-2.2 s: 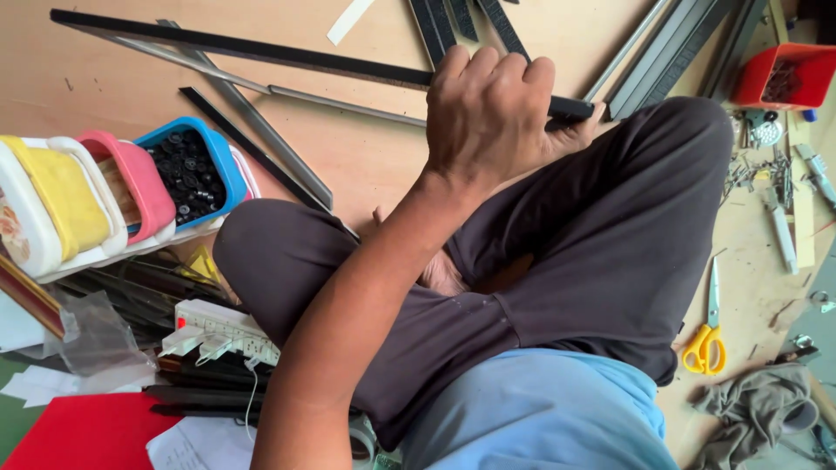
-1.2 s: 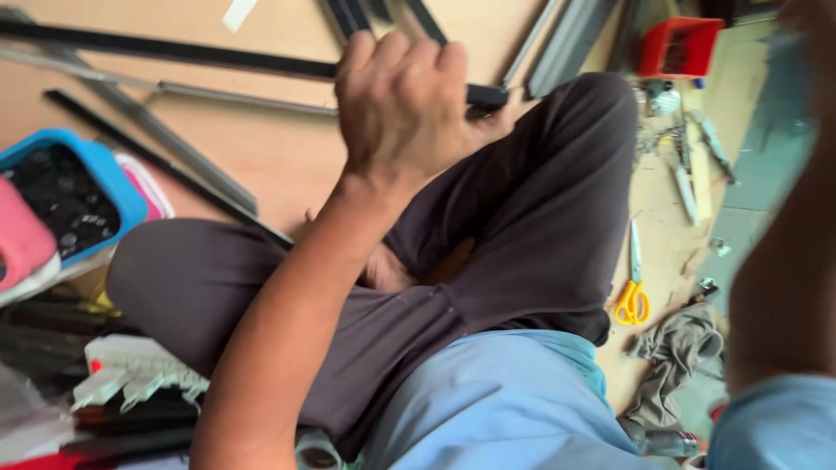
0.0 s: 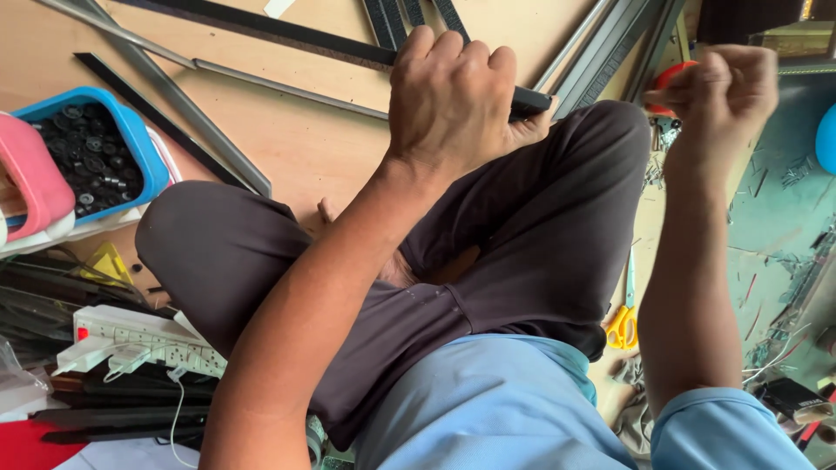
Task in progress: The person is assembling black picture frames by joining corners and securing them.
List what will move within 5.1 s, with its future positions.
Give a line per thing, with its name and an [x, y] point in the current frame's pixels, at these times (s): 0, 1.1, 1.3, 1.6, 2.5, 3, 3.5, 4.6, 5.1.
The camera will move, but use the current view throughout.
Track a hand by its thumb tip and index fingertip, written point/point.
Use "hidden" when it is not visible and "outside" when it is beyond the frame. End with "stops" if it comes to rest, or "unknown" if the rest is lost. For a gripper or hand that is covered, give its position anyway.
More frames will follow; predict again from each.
black picture frame: [287, 34] [332, 52] [330, 51] [329, 47] [297, 40] [298, 44] [304, 48] [344, 59] [356, 64]
small metal nail: hidden [543, 93] [542, 94] [541, 90] hidden hidden hidden [563, 75] [536, 104]
left hand: [550, 92]/[480, 96] [551, 108]/[481, 91] [563, 109]/[480, 92] [555, 110]/[480, 88] [571, 114]/[476, 95] [561, 107]/[483, 94] [550, 104]/[482, 91] [550, 117]/[480, 97] [545, 128]/[480, 96]
right hand: [713, 64]/[711, 71] [559, 75]/[551, 90] [559, 76]/[551, 92] [563, 71]/[548, 89] [524, 120]/[579, 20] [526, 112]/[541, 55] [521, 118]/[533, 86] [565, 79]/[574, 53] [548, 91]/[557, 101]

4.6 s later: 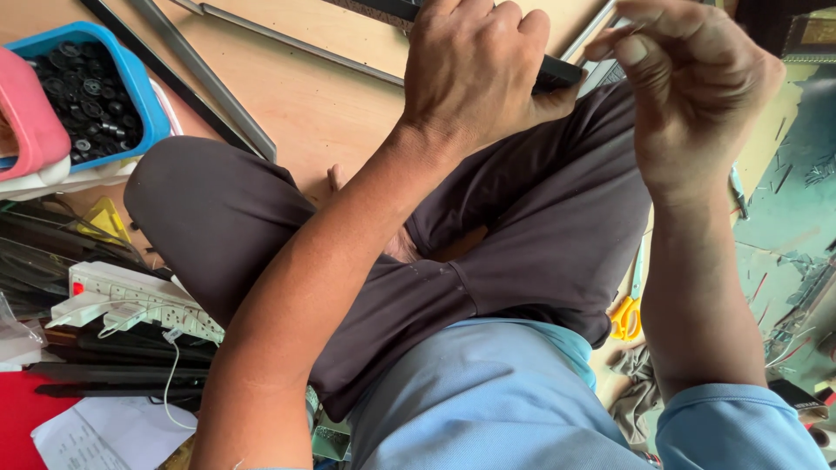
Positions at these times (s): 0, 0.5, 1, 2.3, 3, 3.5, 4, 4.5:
black picture frame: [366, 4] [378, 11] [381, 13] outside outside outside outside [325, 9]
hammer with wooden handle: hidden hidden hidden hidden hidden [665, 194] outside [699, 124]
small metal nail: [611, 34] [578, 64] hidden hidden hidden hidden hidden hidden
left hand: [585, 86]/[512, 58] [577, 98]/[512, 56] [571, 87]/[511, 56] [585, 86]/[502, 63] [568, 80]/[496, 68] [564, 74]/[492, 66] [572, 74]/[497, 67] [573, 83]/[489, 69]
right hand: [613, 38]/[626, 9] [594, 50]/[602, 64] [600, 57]/[583, 63] [608, 97]/[681, 33] [579, 217]/[580, 198] [657, 232]/[679, 221] [795, 163]/[815, 122] [791, 179]/[800, 130]

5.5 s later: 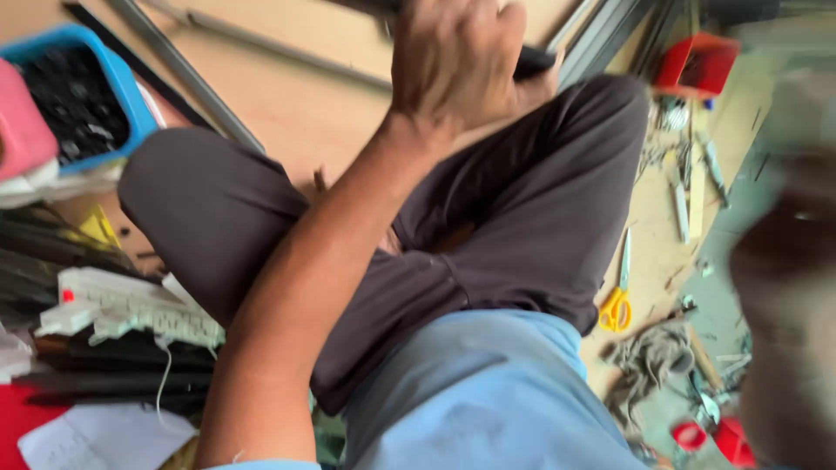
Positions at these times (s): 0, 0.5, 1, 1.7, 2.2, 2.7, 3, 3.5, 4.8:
black picture frame: [359, 5] [315, 54] [361, 22] [366, 24] outside outside outside outside outside
hammer with wooden handle: hidden hidden hidden [635, 100] [662, 222] [658, 299] [658, 299] [658, 299] hidden
left hand: [558, 62]/[491, 52] [550, 55]/[493, 49] [557, 63]/[490, 52] [560, 78]/[489, 59] outside outside outside outside [531, 61]/[543, 18]
right hand: [719, 172]/[704, 114] [708, 186]/[702, 130] [690, 167]/[678, 107] [691, 167]/[679, 112] [636, 256]/[653, 250] [639, 199]/[660, 191] outside [746, 41]/[722, 53] [570, 48]/[563, 42]

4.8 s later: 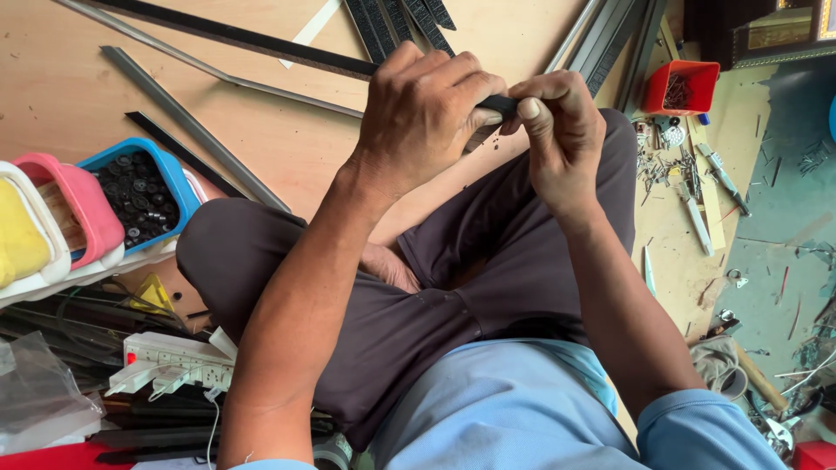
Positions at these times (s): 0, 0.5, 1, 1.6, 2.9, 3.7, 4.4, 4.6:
black picture frame: [261, 44] [253, 43] [242, 52] [267, 52] [312, 51] [306, 52] [289, 43] [273, 44]
left hand: [495, 115]/[497, 82] [497, 111]/[499, 83] [498, 113]/[497, 92] [531, 140]/[445, 110] [531, 107]/[466, 95] [530, 104]/[463, 95] [545, 106]/[460, 104] [540, 117]/[454, 111]
right hand: [525, 102]/[521, 97] [521, 113]/[521, 95] [508, 121]/[513, 97] [497, 115]/[510, 94] [502, 122]/[507, 94] [597, 94]/[583, 58] [600, 102]/[592, 91] [684, 82]/[675, 73]

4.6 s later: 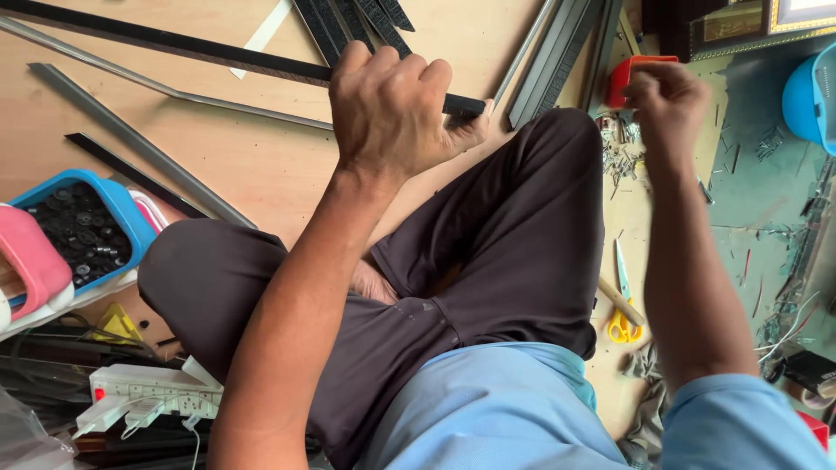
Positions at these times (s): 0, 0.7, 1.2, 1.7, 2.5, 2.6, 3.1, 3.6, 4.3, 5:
black picture frame: [216, 54] [232, 62] [222, 61] [230, 59] [231, 63] [229, 63] [247, 68] [264, 73] [313, 86] [260, 76]
small metal nail: hidden hidden hidden hidden hidden hidden [534, 116] [472, 108] [465, 110] [458, 111]
left hand: [504, 117]/[417, 114] [492, 111]/[414, 113] [487, 107]/[422, 115] [486, 106]/[421, 115] [492, 110]/[421, 115] [490, 110]/[421, 113] [483, 105]/[418, 115] [489, 114]/[422, 114] [487, 119]/[422, 114] [505, 126]/[415, 112]
right hand: [642, 73]/[633, 64] [634, 102]/[640, 87] [628, 107]/[650, 99] [627, 109]/[637, 94] [660, 119]/[652, 95] [658, 115]/[652, 100] [542, 107]/[537, 107] [484, 92]/[485, 98] [471, 107]/[467, 118] [463, 128]/[450, 54]

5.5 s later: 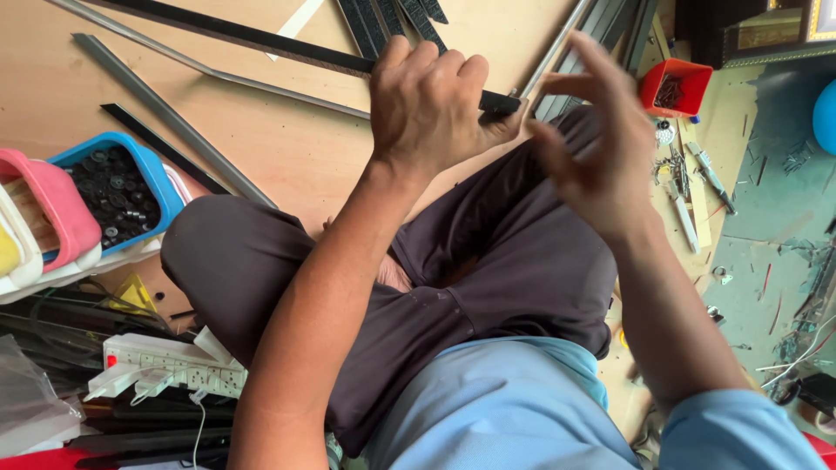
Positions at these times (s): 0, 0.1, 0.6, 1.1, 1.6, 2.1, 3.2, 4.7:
black picture frame: [268, 43] [274, 41] [271, 43] [279, 46] [328, 62] [346, 72] [344, 70] [277, 21]
hammer with wooden handle: [620, 311] [620, 311] [649, 255] [691, 175] [751, 127] hidden [690, 111] hidden
left hand: [541, 112]/[456, 102] [530, 96]/[459, 100] [522, 97]/[459, 98] [530, 103]/[453, 103] [522, 99]/[455, 106] [515, 108]/[458, 95] [510, 104]/[455, 97] [502, 89]/[509, 70]
right hand: [519, 133]/[558, 45] [595, 128]/[644, 77] [599, 288]/[611, 269] [701, 204]/[714, 167] [699, 188]/[692, 172] [639, 189]/[627, 146] [664, 177]/[632, 152] [621, 349]/[634, 335]

